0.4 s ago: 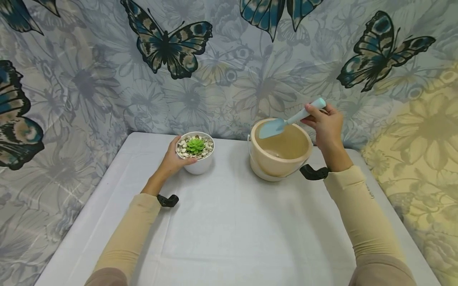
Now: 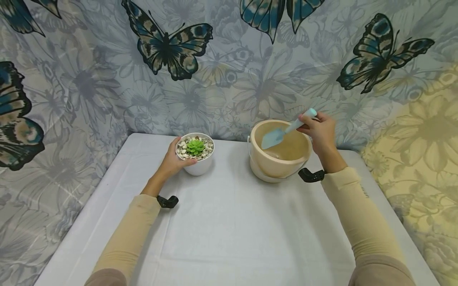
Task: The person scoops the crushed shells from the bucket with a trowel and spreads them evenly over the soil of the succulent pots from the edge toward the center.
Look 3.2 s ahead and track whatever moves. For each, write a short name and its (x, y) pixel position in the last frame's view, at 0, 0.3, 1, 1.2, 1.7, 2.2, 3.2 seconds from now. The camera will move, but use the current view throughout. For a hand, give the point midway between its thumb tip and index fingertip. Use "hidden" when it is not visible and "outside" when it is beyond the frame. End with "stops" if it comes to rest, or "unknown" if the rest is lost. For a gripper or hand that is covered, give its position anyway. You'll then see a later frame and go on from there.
light blue plastic trowel: (289, 130) (285, 134) (279, 137) (279, 137) (277, 139) (275, 140) (282, 146)
right hand: (307, 114) (301, 119) (292, 124) (292, 124) (288, 126) (285, 127) (299, 132)

